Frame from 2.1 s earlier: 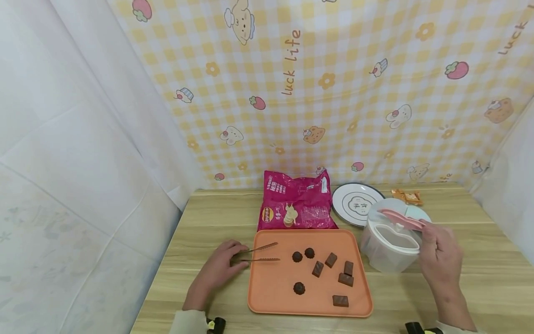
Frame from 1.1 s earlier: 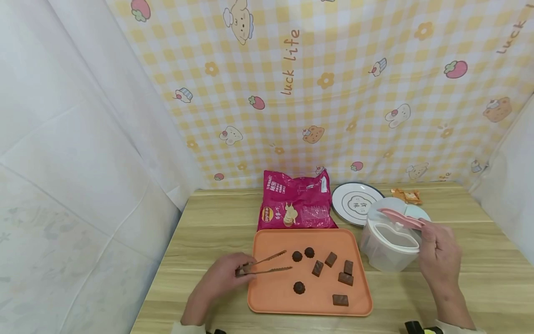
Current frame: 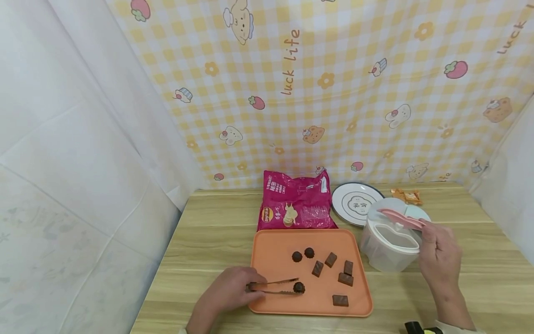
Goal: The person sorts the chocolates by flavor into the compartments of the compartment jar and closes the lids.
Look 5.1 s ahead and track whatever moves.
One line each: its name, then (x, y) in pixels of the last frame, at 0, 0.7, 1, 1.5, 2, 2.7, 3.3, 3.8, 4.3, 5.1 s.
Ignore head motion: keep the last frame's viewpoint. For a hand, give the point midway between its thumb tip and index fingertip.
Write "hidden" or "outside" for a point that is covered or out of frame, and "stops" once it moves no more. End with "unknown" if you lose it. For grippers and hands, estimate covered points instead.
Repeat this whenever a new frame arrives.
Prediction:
metal tongs: (270, 288) (270, 287) (275, 281) (303, 263) (331, 247) (353, 238) (354, 238) (354, 238) (324, 235) (276, 253)
round chocolate: (299, 288) (298, 286) (305, 279) (336, 260) (367, 241) (389, 228) hidden hidden hidden hidden
left hand: (263, 295) (263, 293) (269, 287) (296, 268) (323, 250) (348, 242) (348, 243) (347, 242) (317, 240) (270, 258)

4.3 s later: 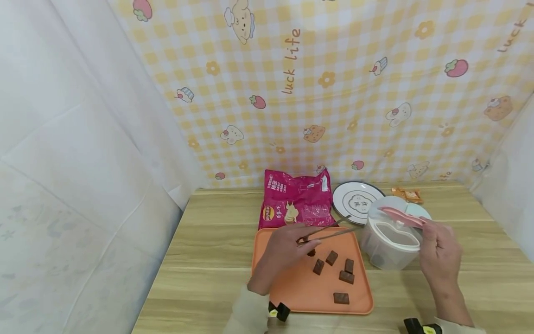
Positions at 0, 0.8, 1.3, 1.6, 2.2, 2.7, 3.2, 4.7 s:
metal tongs: (325, 233) (277, 251) (270, 259) (271, 259) (272, 260) (272, 261) (272, 258) (336, 240)
round chocolate: (298, 255) (298, 255) (298, 255) (298, 255) (299, 254) (299, 254) (300, 250) (370, 228)
left hand: (318, 238) (271, 257) (265, 264) (267, 265) (266, 266) (266, 266) (265, 262) (328, 245)

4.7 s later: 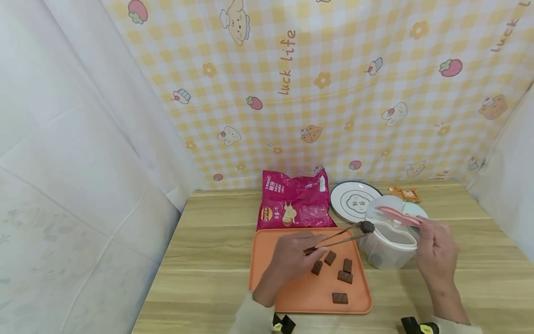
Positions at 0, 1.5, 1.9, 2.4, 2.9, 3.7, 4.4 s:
metal tongs: (334, 240) (354, 242) (353, 241) (315, 243) (287, 254) (285, 255) (291, 248)
round chocolate: (309, 251) (309, 251) (309, 251) (309, 251) (309, 251) (308, 251) (320, 240)
left hand: (326, 245) (346, 246) (345, 246) (310, 247) (284, 259) (280, 260) (288, 252)

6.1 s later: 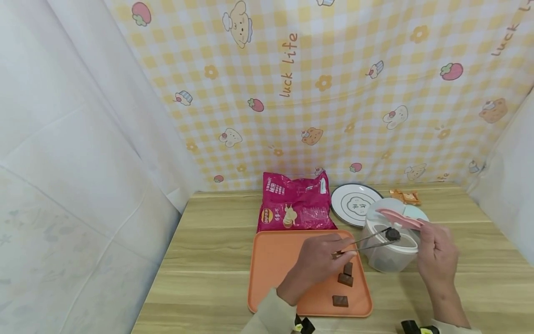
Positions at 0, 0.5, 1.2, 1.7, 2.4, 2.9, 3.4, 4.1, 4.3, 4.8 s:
metal tongs: (360, 245) (361, 245) (361, 246) (333, 253) (270, 254) (258, 259) (256, 260) stops
left hand: (354, 250) (354, 249) (354, 249) (330, 257) (268, 259) (256, 263) (253, 265) (252, 262) (254, 259) (289, 244)

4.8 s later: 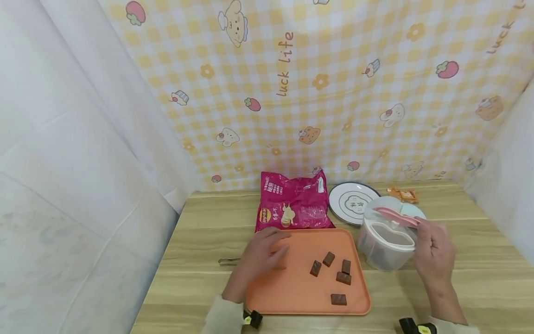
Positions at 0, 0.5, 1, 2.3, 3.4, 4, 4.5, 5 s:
left hand: (287, 244) (338, 227) (374, 212) (381, 222) (391, 238) (394, 235) (394, 236) (386, 228)
right hand: (420, 224) (420, 225) (421, 224) (403, 229) (405, 232) (413, 227) (415, 228) (418, 234)

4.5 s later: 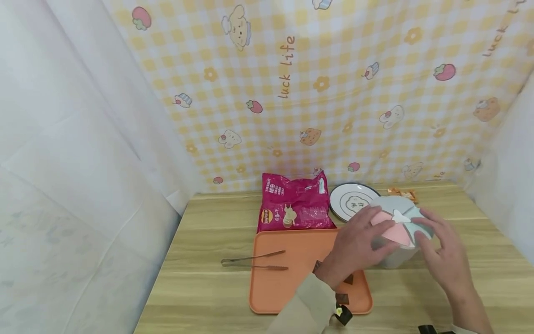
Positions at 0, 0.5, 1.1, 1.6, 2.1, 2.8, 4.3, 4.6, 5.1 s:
left hand: (395, 235) (387, 227) (381, 221) (387, 230) (387, 231) (381, 211) (292, 237) (266, 246) (246, 259)
right hand: (416, 226) (418, 233) (404, 237) (403, 237) (404, 239) (419, 224) stops

